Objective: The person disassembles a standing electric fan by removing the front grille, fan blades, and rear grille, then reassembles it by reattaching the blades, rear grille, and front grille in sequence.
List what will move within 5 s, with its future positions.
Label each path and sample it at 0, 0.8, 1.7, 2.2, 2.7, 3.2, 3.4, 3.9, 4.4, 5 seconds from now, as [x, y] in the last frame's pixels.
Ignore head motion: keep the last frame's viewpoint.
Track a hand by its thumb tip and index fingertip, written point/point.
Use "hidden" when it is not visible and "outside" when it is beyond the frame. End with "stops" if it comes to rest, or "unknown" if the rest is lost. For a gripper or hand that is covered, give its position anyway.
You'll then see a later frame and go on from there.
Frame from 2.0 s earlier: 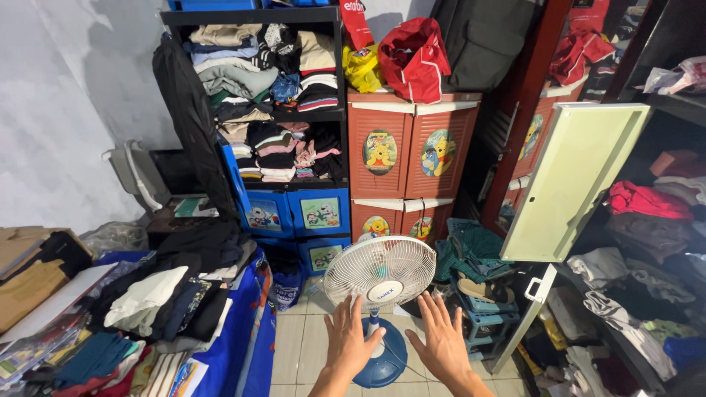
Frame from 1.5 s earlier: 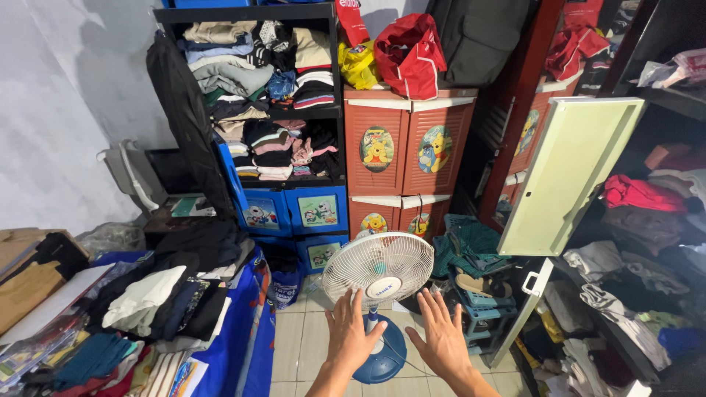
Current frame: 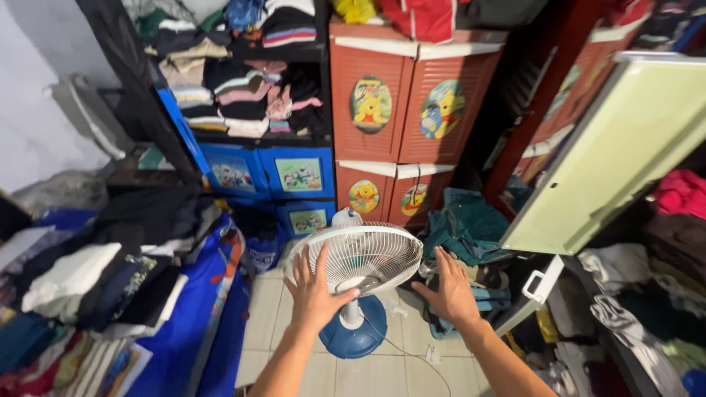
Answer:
left hand: [358, 293]/[323, 242] [307, 265]/[281, 274] [280, 260]/[293, 261] [280, 260]/[287, 261] [280, 263]/[290, 266] [283, 263]/[293, 267] [277, 266]/[296, 267] [278, 270]/[299, 277] [288, 283]/[297, 280] [282, 275]/[288, 278]
right hand: [415, 286]/[439, 247] [399, 270]/[412, 233] [399, 272]/[415, 238] [399, 274]/[418, 242] [380, 245]/[383, 225] [364, 236]/[366, 225] [365, 236]/[368, 225] [374, 240]/[380, 227] [377, 241]/[385, 231] [359, 249]/[365, 229]

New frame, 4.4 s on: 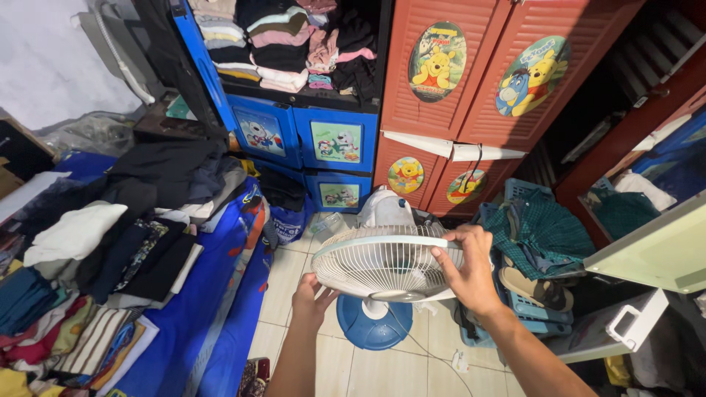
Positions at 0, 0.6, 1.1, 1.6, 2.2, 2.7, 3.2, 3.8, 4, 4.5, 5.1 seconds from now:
white front fan grille: [393, 275] [394, 274] [392, 277] [388, 281] [388, 284] [390, 285] [387, 284] [386, 285] [386, 285] [389, 288] [378, 307]
thin grille retaining ring: [395, 266] [395, 268] [387, 273] [377, 280] [379, 288] [380, 290] [377, 288] [367, 290] [365, 291] [367, 297] [348, 317]
left hand: [314, 275]/[323, 271] [307, 264]/[314, 267] [314, 267]/[320, 269] [315, 270]/[321, 279] [318, 274]/[320, 279] [320, 274]/[317, 276] [320, 268]/[312, 270] [327, 266]/[320, 268] [328, 267]/[321, 269] [333, 269]/[326, 271] [345, 281]/[333, 277]
right hand: [434, 252]/[447, 240] [410, 261]/[422, 236] [390, 255]/[404, 235] [394, 267]/[405, 260] [402, 270]/[409, 256] [403, 292]/[420, 255] [385, 300]/[394, 255] [359, 284]/[356, 255] [359, 285]/[355, 257] [343, 285]/[336, 252] [357, 293]/[364, 271]

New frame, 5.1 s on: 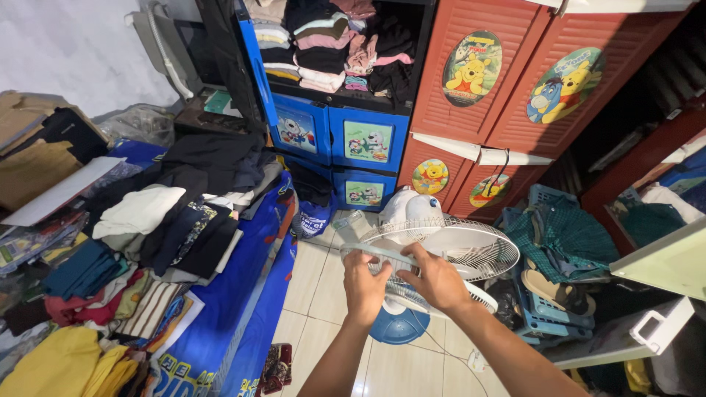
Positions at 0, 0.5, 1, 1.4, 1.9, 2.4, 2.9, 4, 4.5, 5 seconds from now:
white front fan grille: [420, 290] [414, 320] [422, 366] outside [427, 387] [429, 374] [399, 371] [328, 356] [343, 354] [338, 341]
thin grille retaining ring: [421, 281] [417, 309] [446, 339] [474, 365] [404, 391] stops
left hand: [388, 264]/[376, 261] [394, 291]/[379, 282] [400, 333]/[384, 324] [395, 368]/[382, 355] [415, 370]/[403, 355] [375, 346]/[378, 346] [330, 373]/[320, 372] [307, 395]/outside outside [340, 372]/[335, 367]
right hand: [401, 275]/[408, 256] [414, 289]/[415, 280] [461, 305]/[460, 302] [496, 356]/[491, 345] outside outside [480, 393]/[474, 392] [369, 392]/[372, 390] [372, 377]/[380, 376] [364, 365]/[375, 357]

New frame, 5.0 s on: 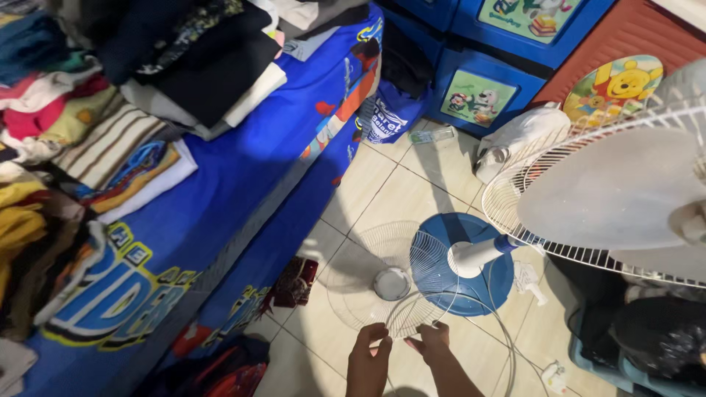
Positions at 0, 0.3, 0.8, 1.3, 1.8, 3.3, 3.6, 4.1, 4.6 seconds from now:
translucent fan blades: [686, 217] [686, 217] [686, 217] outside outside outside outside outside outside
left hand: [388, 336]/[383, 323] [402, 343]/[395, 327] [581, 346]/[552, 294] outside outside outside outside outside outside
right hand: [418, 328]/[434, 322] [414, 330]/[418, 326] [635, 335]/[603, 322] outside outside outside outside outside outside/[687, 294]

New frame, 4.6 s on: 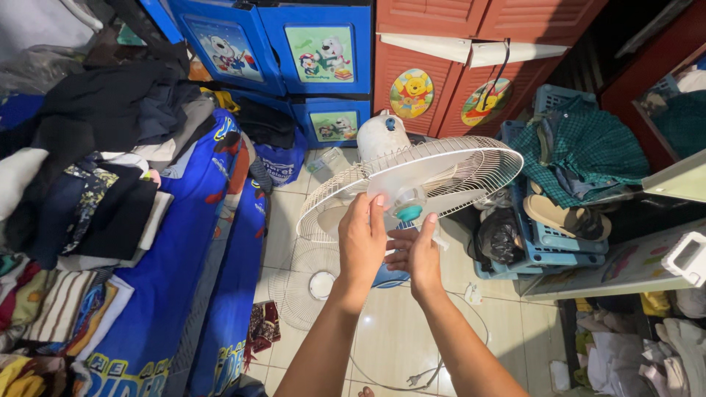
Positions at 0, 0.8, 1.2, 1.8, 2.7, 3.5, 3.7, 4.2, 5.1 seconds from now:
teal blade cap: [408, 212] [412, 244] [430, 220] [433, 212] [437, 223] [436, 224] [438, 230] [439, 249] hidden
translucent fan blades: [406, 200] [406, 198] [408, 198] [407, 200] [408, 208] [409, 214] [411, 219] [410, 236] [369, 309]
left hand: [380, 200]/[380, 203] [377, 199]/[377, 197] [376, 201]/[371, 197] [372, 199]/[368, 201] [376, 219]/[373, 223] [378, 228]/[376, 232] [379, 235]/[377, 237] [377, 253]/[375, 252] [347, 351]/[341, 335]
right hand: [427, 215]/[391, 233] [423, 213]/[409, 232] [400, 222]/[432, 182] [402, 220]/[422, 188] [408, 225]/[425, 197] [412, 233]/[418, 207] [414, 238]/[423, 209] [408, 251]/[417, 206] [379, 311]/[385, 317]

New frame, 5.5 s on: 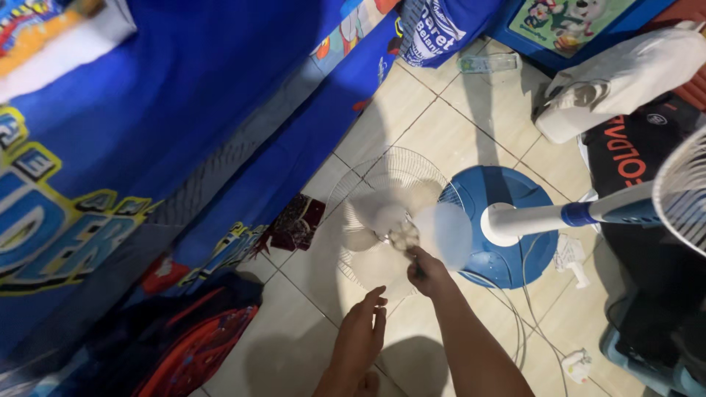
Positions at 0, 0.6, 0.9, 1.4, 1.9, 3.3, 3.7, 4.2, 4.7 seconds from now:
translucent fan blades: [404, 236] [391, 215] stops
white rear fan grille: [689, 193] [689, 193] [689, 193] [689, 193] outside [405, 229] [399, 212] stops
left hand: [382, 310]/[381, 288] [388, 308]/[384, 283] [463, 328]/[453, 284] unknown
right hand: [412, 247]/[415, 254] [428, 252]/[438, 248] [485, 333]/[480, 324] unknown

